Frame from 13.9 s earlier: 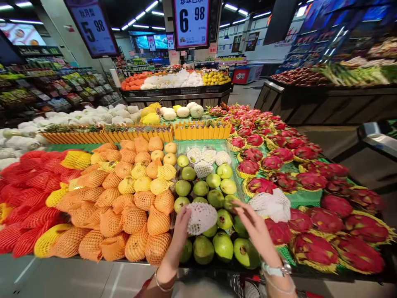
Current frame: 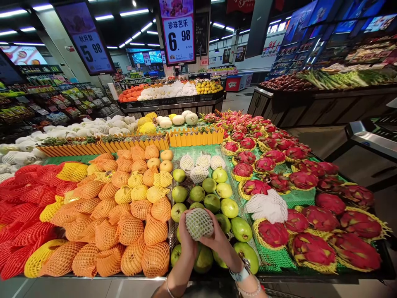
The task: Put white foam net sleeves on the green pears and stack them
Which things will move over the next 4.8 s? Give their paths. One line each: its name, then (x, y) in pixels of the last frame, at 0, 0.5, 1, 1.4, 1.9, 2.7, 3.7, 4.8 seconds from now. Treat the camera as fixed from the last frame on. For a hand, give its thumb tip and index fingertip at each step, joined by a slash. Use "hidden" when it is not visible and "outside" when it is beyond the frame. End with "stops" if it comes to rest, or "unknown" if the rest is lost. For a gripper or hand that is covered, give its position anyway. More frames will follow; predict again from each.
bunch of white foam net sleeves: (268, 206) (268, 206) (268, 206) (268, 206) (258, 199) (270, 206) stops
white foam net sleeve: (199, 223) (195, 181) (193, 154) stops
green pear: (199, 223) (195, 181) (193, 154) stops
white foam net sleeve: hidden hidden hidden hidden hidden (206, 227) (201, 236) (200, 236)
left hand: (186, 213)/(192, 214) (155, 236)/(159, 229) (147, 250)/(150, 243) (180, 227)/(183, 227) (191, 224)/(195, 225) (194, 231)/(190, 236) (194, 238)/(193, 243) (201, 243)/(203, 231)

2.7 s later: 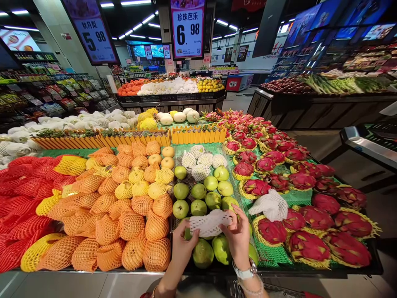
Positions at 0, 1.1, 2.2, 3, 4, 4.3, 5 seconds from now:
white foam net sleeve: (210, 223) (203, 233) (203, 232) (196, 225) (184, 223) (180, 225) (172, 228)
green pear: (221, 173) (221, 173) (221, 173) (221, 173) (221, 173) (220, 172) (220, 164)
left hand: (197, 228)/(193, 232) (198, 234)/(197, 239) (204, 239)/(205, 227) (191, 219)/(194, 213) (177, 219)/(183, 210) unknown
right hand: (221, 221)/(230, 211) (214, 234)/(208, 220) (211, 238)/(204, 226) (215, 228)/(210, 226) (220, 183)/(223, 178) (215, 174)/(223, 168) (218, 165)/(222, 158)

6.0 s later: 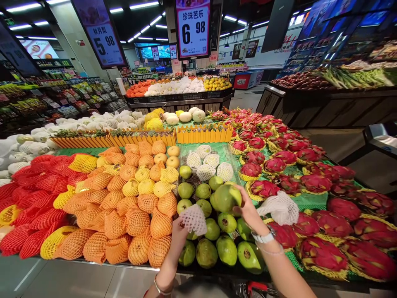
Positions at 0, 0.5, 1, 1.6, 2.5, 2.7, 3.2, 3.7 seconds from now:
white foam net sleeve: (193, 219) (210, 227) (215, 229) (215, 218) (217, 224) (218, 224) (218, 225) (219, 216)
green pear: (226, 199) (226, 228) (226, 226) (215, 221) (218, 226) (218, 226) (219, 225) (220, 217)
left hand: (194, 224)/(193, 218) (207, 239)/(217, 231) (215, 241)/(218, 218) (211, 222)/(214, 220) (205, 222)/(210, 212) (208, 215)/(211, 217) (206, 211)/(209, 211) (211, 229)/(209, 209)
right hand: (229, 203)/(230, 186) (226, 233)/(216, 209) (224, 230)/(220, 198) (222, 212)/(219, 206) (223, 219)/(218, 208) (226, 218)/(220, 211) (234, 218)/(217, 207) (237, 212)/(219, 204)

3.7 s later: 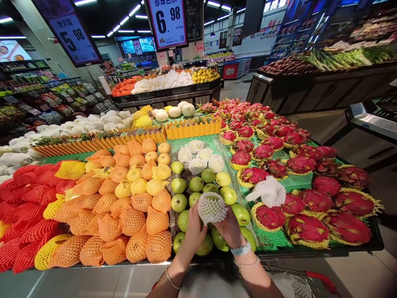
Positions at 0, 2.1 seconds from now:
white foam net sleeve: (212, 208) (194, 228)
green pear: (212, 209) (194, 228)
right hand: (227, 201)/(211, 196) (202, 240)/(203, 211)

